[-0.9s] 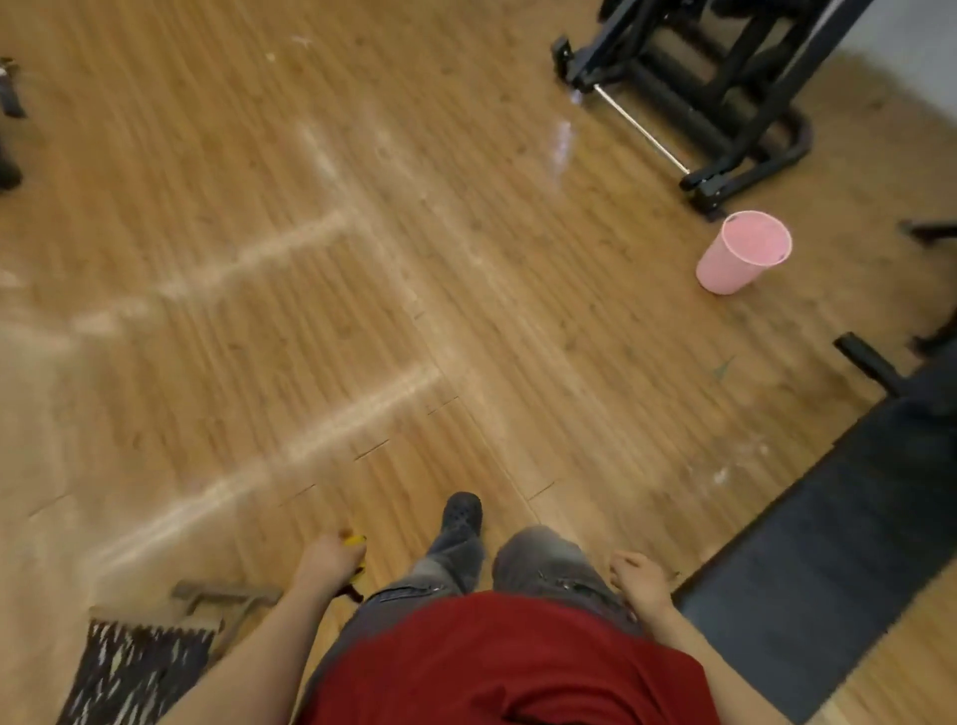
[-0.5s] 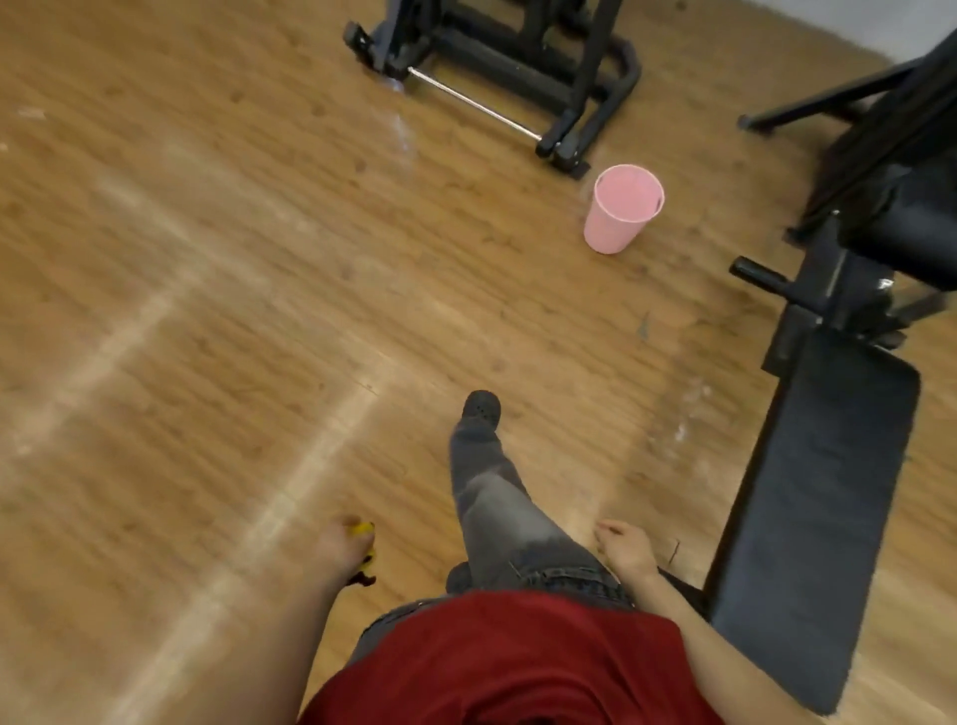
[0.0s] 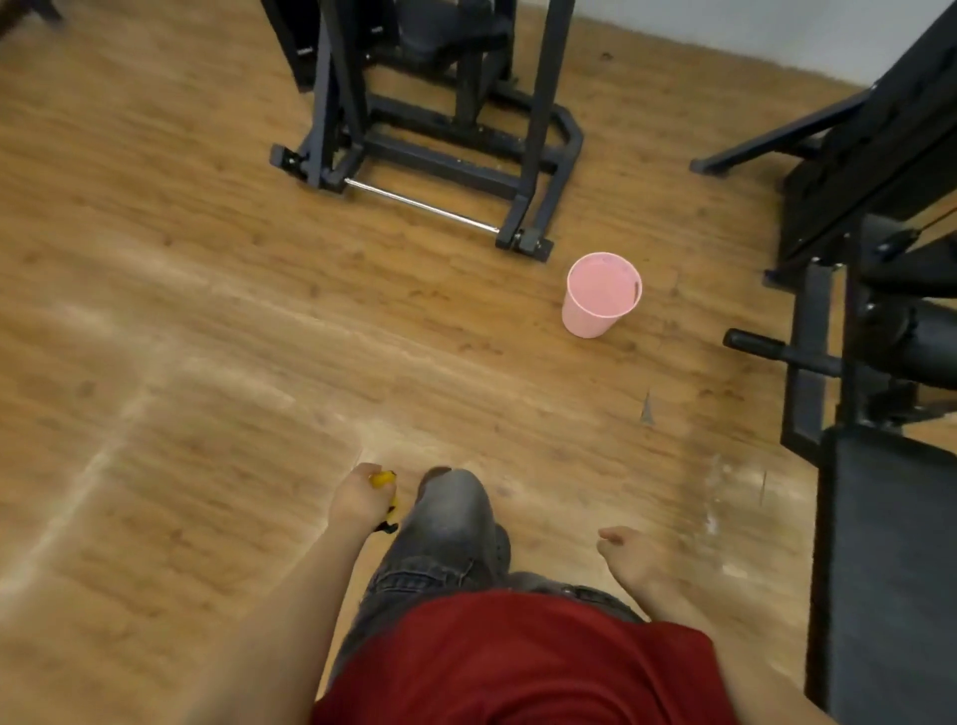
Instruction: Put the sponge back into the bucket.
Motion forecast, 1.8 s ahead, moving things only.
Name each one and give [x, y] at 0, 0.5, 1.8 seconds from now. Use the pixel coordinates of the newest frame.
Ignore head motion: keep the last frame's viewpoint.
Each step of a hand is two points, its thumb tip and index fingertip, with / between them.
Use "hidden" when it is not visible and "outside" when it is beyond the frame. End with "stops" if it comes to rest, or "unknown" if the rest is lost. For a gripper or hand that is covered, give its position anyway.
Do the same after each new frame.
yellow and black sponge: [386, 490] [451, 253] [589, 277]
left hand: [392, 480]/[378, 472] [459, 244]/[456, 241] [590, 279]/[595, 272]
right hand: [602, 546]/[600, 539] [606, 363]/[609, 370] [603, 297]/[607, 296]

